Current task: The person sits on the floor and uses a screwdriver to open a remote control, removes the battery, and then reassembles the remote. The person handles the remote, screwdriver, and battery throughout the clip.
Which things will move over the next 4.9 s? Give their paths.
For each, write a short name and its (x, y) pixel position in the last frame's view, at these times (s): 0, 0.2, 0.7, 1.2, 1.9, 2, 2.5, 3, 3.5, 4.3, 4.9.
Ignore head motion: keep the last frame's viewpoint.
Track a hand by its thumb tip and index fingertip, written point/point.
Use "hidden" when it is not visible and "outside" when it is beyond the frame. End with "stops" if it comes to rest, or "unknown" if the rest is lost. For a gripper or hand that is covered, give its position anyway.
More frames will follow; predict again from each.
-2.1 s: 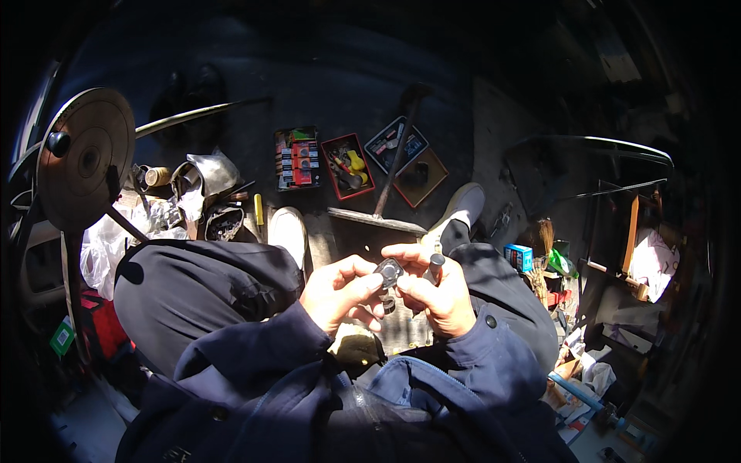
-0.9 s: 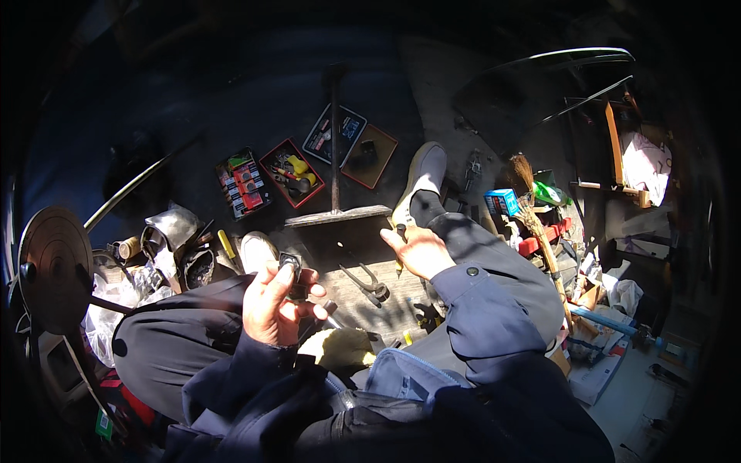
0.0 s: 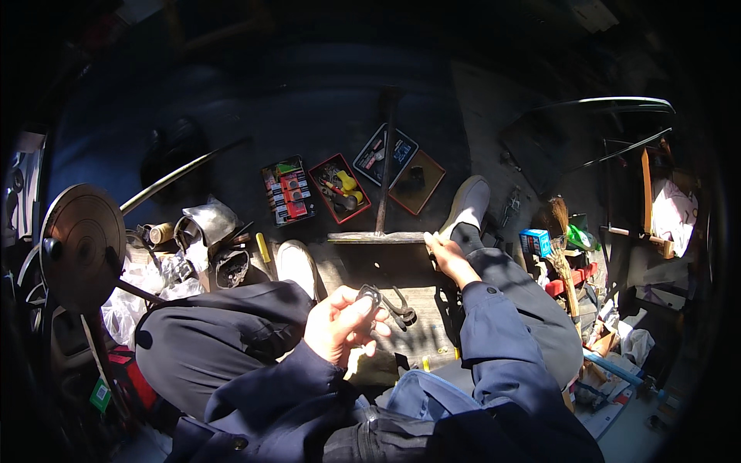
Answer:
small black key remote: (368, 297) (371, 299) (337, 312) (322, 308) (328, 306) (329, 303) (334, 307) (332, 308) (357, 302) (373, 299) (378, 298)
thin gray metal tool: hidden hidden hidden (334, 186) (331, 172) (342, 175) (362, 202) (350, 189) (540, 198) (503, 226) (509, 246)
left hand: (363, 302)/(364, 303) (369, 303)/(371, 302) (334, 316)/(338, 315) (318, 314)/(322, 313) (324, 309)/(331, 307) (324, 309)/(330, 307) (329, 312)/(336, 309) (330, 307)/(329, 307) (355, 302)/(354, 299) (375, 300)/(371, 300) (377, 301)/(377, 298)
right hand: (425, 235)/(436, 234) (428, 237)/(434, 237) (358, 205)/(359, 200) (342, 190)/(345, 186) (343, 183)/(346, 182) (356, 182)/(357, 180) (372, 205)/(372, 199) (360, 194)/(364, 185) (540, 198)/(540, 198) (505, 227)/(507, 232) (503, 259)/(504, 257)

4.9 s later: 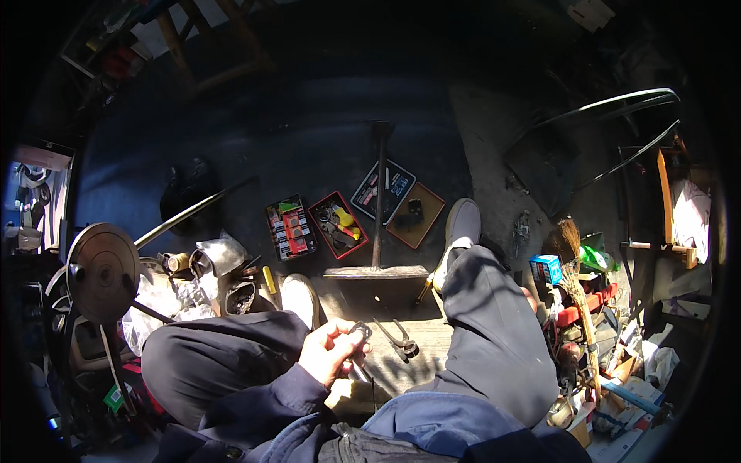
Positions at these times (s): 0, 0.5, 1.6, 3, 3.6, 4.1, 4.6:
small black key remote: (359, 332) (332, 351) (339, 354) stops
thin gray metal tool: (501, 279) (457, 363) (354, 351) (356, 347) (364, 342) (369, 337) (358, 353)
left hand: (357, 335)/(359, 332) (328, 358)/(336, 346) (336, 360)/(343, 352) (338, 359)/(346, 355) (342, 360)/(349, 357) (341, 360)/(350, 353) (342, 358)/(351, 349)
right hand: (511, 289)/(513, 287) (485, 364)/(483, 341) (359, 353)/(355, 340) (356, 351)/(353, 342) (359, 343)/(362, 333) (367, 336)/(368, 323) (346, 356)/(346, 349)

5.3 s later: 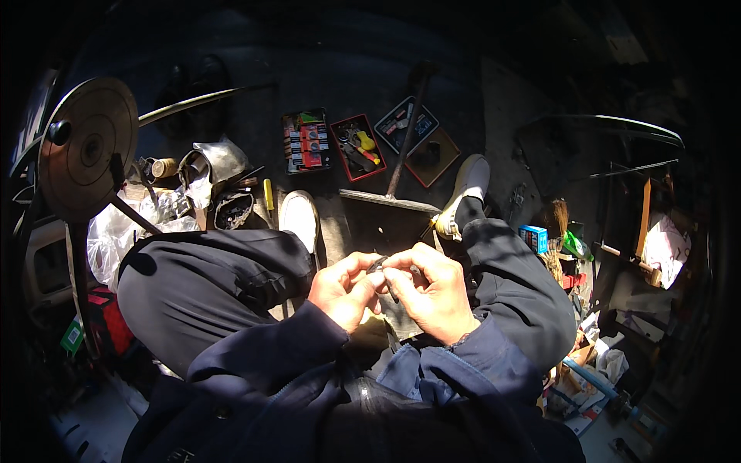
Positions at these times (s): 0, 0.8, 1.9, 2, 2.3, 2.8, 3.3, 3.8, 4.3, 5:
small black key remote: (377, 267) (382, 269) (377, 266) (379, 265) (374, 259) (379, 265) (380, 269) (415, 321) (395, 298) (385, 291)
thin gray metal tool: (411, 270) (436, 264) (441, 264) (441, 262) (428, 269) (417, 274) (419, 274) hidden hidden hidden
left hand: (380, 276)/(386, 266) (380, 274)/(387, 266) (375, 271)/(382, 265) (376, 271)/(382, 265) (371, 267)/(378, 256) (374, 272)/(383, 260) (376, 275)/(386, 278) (409, 322)/(414, 323) (391, 300)/(399, 304) (382, 295)/(390, 297)
right hand: (394, 273)/(391, 266) (401, 267)/(405, 265) (410, 265)/(416, 254) (413, 272)/(415, 261) (403, 281)/(406, 273) (393, 286)/(400, 280) (395, 287)/(401, 279) (414, 247)/(411, 251) (378, 247)/(379, 240) (357, 237)/(358, 236)

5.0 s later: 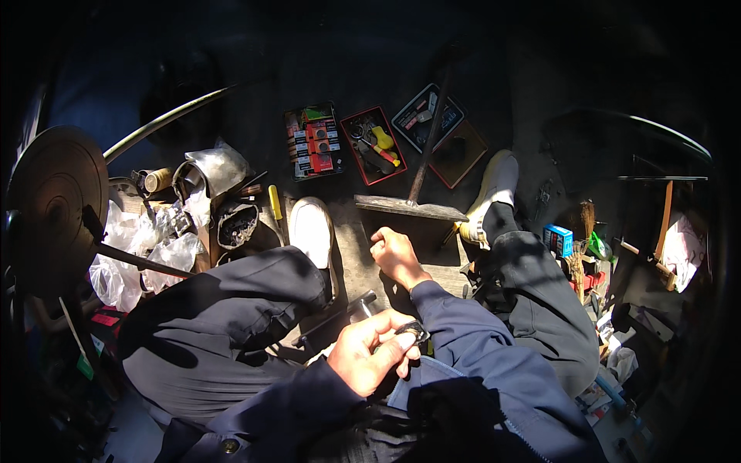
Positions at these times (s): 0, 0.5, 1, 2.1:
small black key remote: (411, 332) (354, 318) (362, 309) (369, 309)
left hand: (408, 338)/(416, 337) (352, 324)/(360, 321) (362, 315)/(367, 311) (369, 313)/(374, 310)
right hand: (375, 245)/(376, 243) (457, 295)/(421, 290) (449, 294)/(409, 294) (433, 294)/(417, 293)

